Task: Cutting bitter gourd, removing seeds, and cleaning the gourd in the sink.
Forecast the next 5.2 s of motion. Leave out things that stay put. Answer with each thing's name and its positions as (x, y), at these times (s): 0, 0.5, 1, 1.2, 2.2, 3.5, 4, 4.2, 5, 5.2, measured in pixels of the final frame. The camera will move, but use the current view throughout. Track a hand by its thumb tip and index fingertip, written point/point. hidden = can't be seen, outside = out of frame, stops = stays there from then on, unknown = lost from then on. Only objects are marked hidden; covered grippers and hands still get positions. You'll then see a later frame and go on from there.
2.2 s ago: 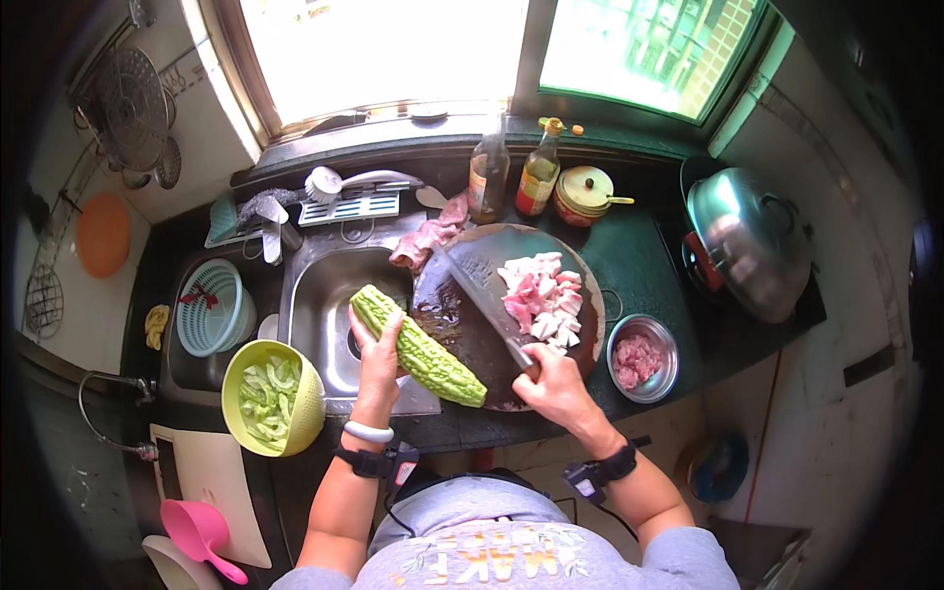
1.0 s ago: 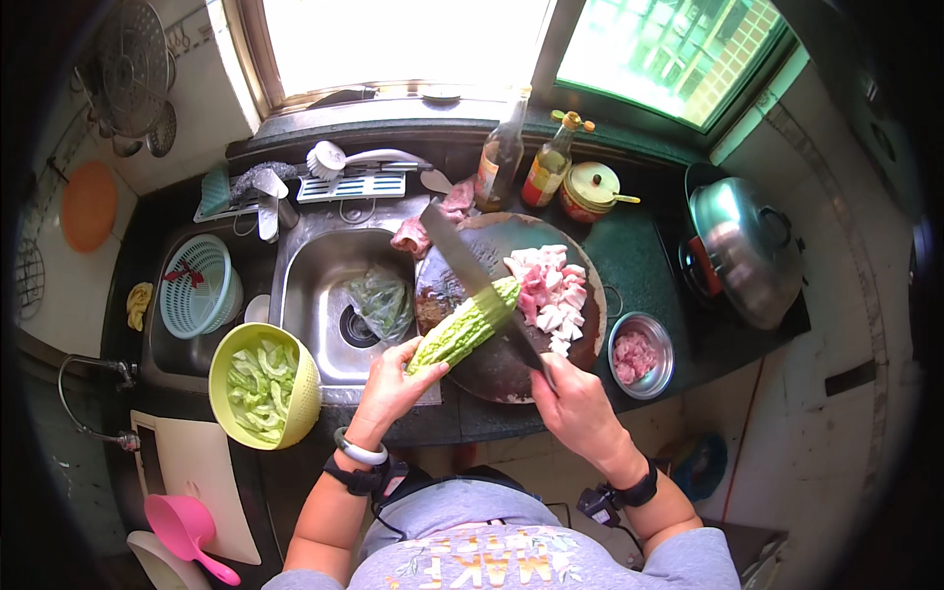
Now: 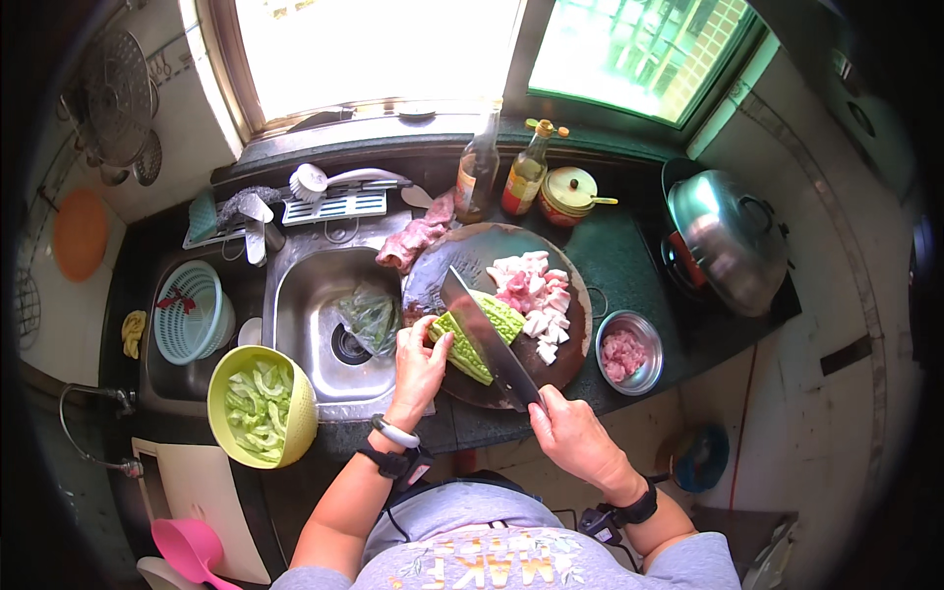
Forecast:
steel cleaver: (488, 339) (491, 331) (491, 321) (490, 318) (472, 326) (597, 363) (544, 382) (503, 380) (488, 354) (491, 350)
bitter gourd piece: (466, 350) (467, 350) (468, 349) (468, 347) (463, 353) (438, 256) stops
bitter gourd piece: (497, 314) (497, 314) (497, 314) (497, 314) (497, 314) (516, 315) (459, 249) (424, 317) (455, 365) (454, 363)
left hand: (449, 336)/(435, 321) (454, 337)/(435, 323) (454, 336)/(435, 322) (452, 335)/(433, 321) (449, 343)/(431, 331) (506, 338)/(507, 304) (460, 262)/(436, 227) (392, 284)/(398, 287) (443, 343)/(428, 343) (444, 344)/(427, 338)
right hand: (535, 407)/(546, 408) (546, 388)/(559, 383) (550, 361)/(559, 361) (547, 356)/(562, 358) (521, 374)/(530, 370) (620, 431)/(625, 432) (588, 442)/(591, 437) (548, 424)/(551, 419) (550, 405)/(555, 399) (553, 397)/(561, 393)

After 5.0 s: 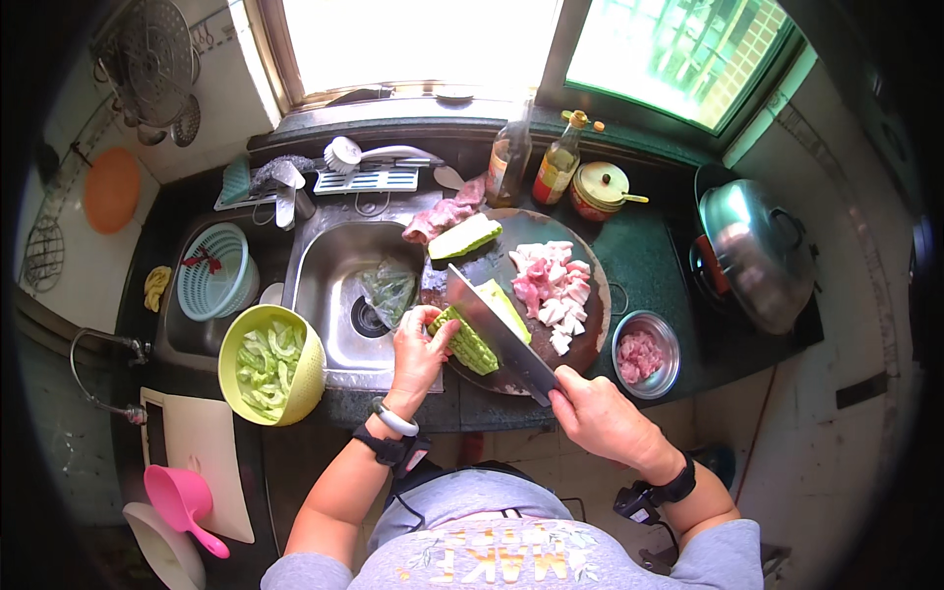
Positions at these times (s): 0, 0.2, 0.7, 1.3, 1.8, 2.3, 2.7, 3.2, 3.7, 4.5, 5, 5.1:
steel cleaver: (500, 333) (503, 330) (480, 302) (464, 317) (469, 307) (460, 326) (459, 309) (573, 236) (558, 233) (550, 235) stops
bitter gourd piece: (466, 342) (466, 341) (470, 343) (463, 347) (457, 340) (453, 349) (439, 347) (404, 354) (391, 360) (418, 340) (406, 379) (408, 374)
left hand: (458, 321)/(444, 320) (459, 323)/(444, 315) (468, 330)/(453, 316) (453, 331)/(441, 323) (444, 322)/(434, 313) (455, 338)/(430, 325) (432, 341)/(408, 324) (397, 341)/(403, 324) (384, 348)/(387, 335) (377, 302)/(430, 303) (369, 329)/(413, 332) (371, 332)/(412, 333)
right hand: (556, 393)/(562, 388) (560, 385)/(569, 383) (523, 361)/(534, 366) (502, 376)/(512, 370) (505, 358)/(507, 358) (505, 384)/(514, 380) (500, 360)/(503, 354) (613, 287)/(608, 269) (601, 272)/(594, 256) (433, 368)/(412, 268) (400, 358)/(377, 335) (396, 351)/(377, 330)

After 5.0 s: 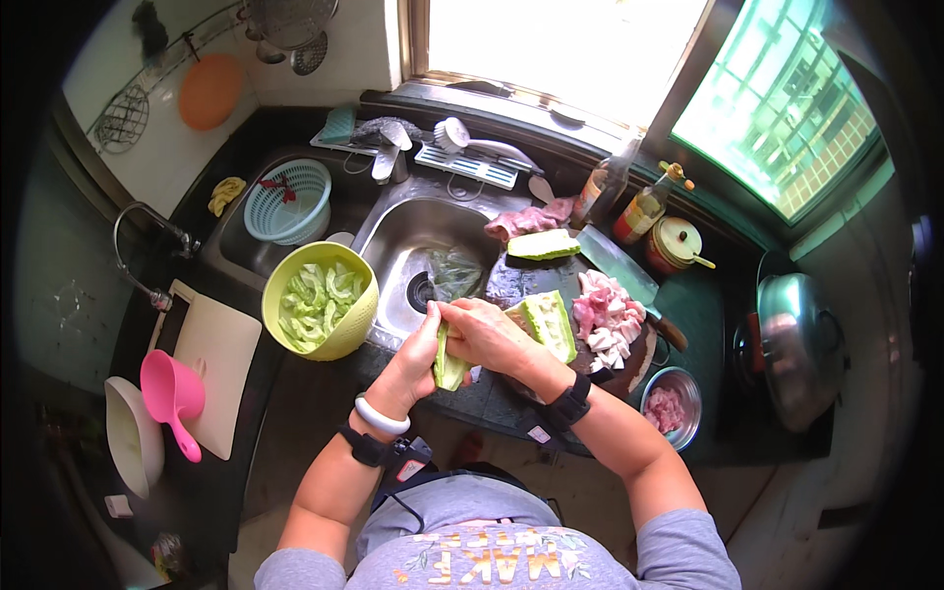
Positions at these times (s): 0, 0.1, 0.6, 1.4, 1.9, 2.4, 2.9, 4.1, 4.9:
bitter gourd piece: (450, 357) (452, 353) (467, 345) (473, 314) (518, 285) stops
bitter gourd piece: (519, 317) (519, 317) (520, 325) (521, 336) (606, 356) (581, 397) (595, 428) outside outside
left hand: (431, 299)/(470, 317) (431, 303)/(468, 317) (451, 297)/(482, 317) (462, 274)/(485, 287) (521, 277)/(513, 266) (509, 358)/(512, 348) (556, 379)/(556, 378) (712, 589)/(711, 586) (753, 580)/outside
right hand: (451, 335)/(437, 306) (449, 329)/(438, 303) (472, 311)/(466, 296) (522, 335)/(543, 330) (609, 357)/(601, 346) (584, 401)/(578, 391) (600, 429)/(596, 418) outside outside/(739, 589)

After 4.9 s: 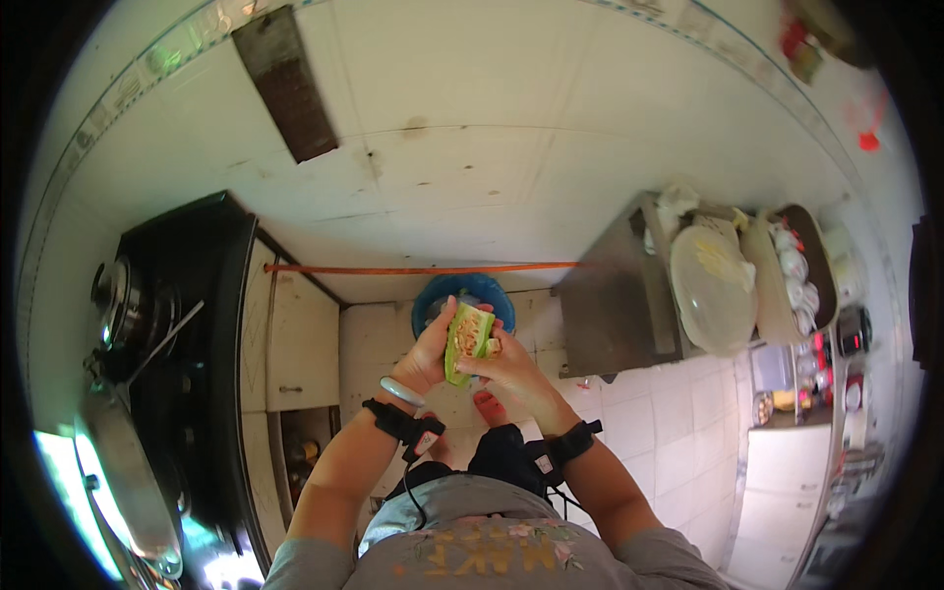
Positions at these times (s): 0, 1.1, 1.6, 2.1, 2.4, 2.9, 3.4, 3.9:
bitter gourd piece: (469, 342) (464, 310) (465, 300) (437, 326) (361, 425) outside outside outside
left hand: (452, 296)/(493, 314) (440, 280)/(477, 292) (432, 280)/(468, 285) (402, 302)/(434, 304) (331, 412)/(349, 405) outside outside outside
right hand: (461, 360)/(469, 333) (470, 285)/(466, 269) (469, 329)/(464, 308) (482, 298)/(478, 294) (481, 288)/(471, 286) (341, 450)/(332, 444) outside outside

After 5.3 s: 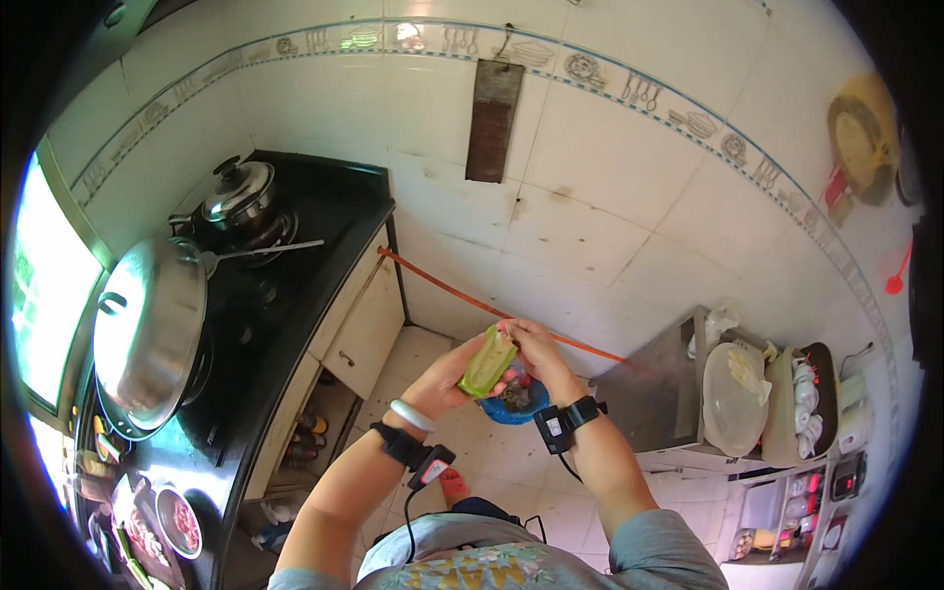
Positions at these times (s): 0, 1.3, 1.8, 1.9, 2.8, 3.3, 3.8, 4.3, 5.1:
bitter gourd piece: (123, 542) (123, 542) (123, 542) (122, 537) (155, 499) (389, 359) (498, 323) (511, 311) (451, 318)
bitter gourd piece: (488, 363) (148, 498) (145, 568) stops
left hand: (482, 335)/(506, 341) (138, 494)/(145, 489) (134, 547)/(133, 550) (129, 539)/(126, 541) (180, 522)/(151, 484) (391, 394)/(386, 348) (495, 342)/(491, 311) (511, 329)/(510, 319) (438, 325)/(440, 316)
right hand: (507, 327)/(498, 323) (529, 318)/(528, 302) (472, 352)/(472, 336) (479, 354)/(480, 339) (168, 514)/(147, 447) (388, 375)/(387, 321) (515, 314)/(506, 309) (515, 313)/(515, 304) (513, 326)/(508, 323)

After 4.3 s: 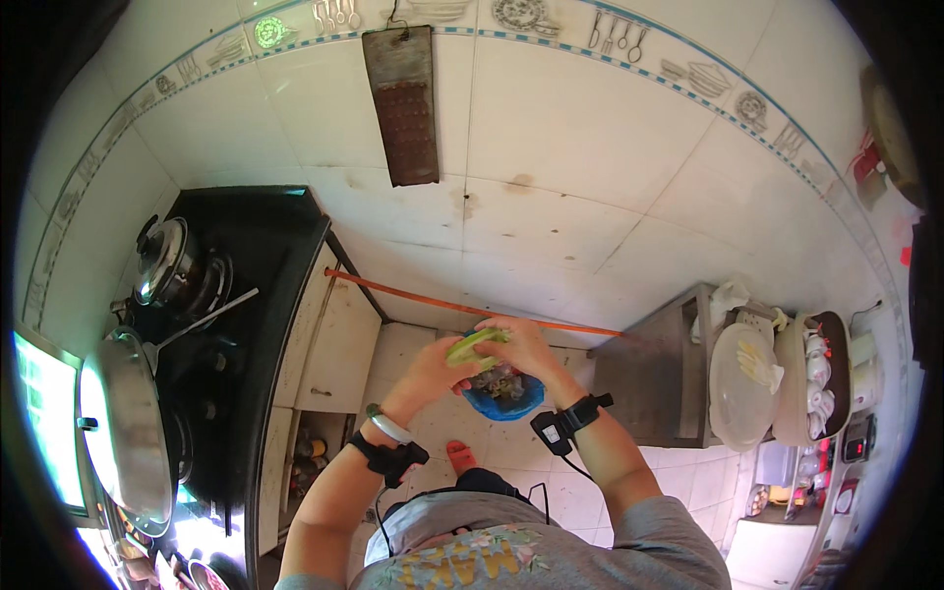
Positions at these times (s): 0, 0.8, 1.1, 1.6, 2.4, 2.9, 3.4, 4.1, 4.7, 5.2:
steel cleaver: (167, 570) (167, 570) (167, 570) (167, 570) (169, 564) outside outside hidden outside outside
bitter gourd piece: (475, 348) (399, 372) (343, 438) outside hidden outside outside outside stops
left hand: (477, 369)/(477, 353) (393, 377)/(395, 360) (344, 440)/(342, 418) outside unknown
right hand: (482, 346)/(481, 330) (487, 342)/(483, 335) (413, 381)/(411, 379) (321, 518)/(319, 508) (181, 551)/(170, 546) outside outside outside outside outside

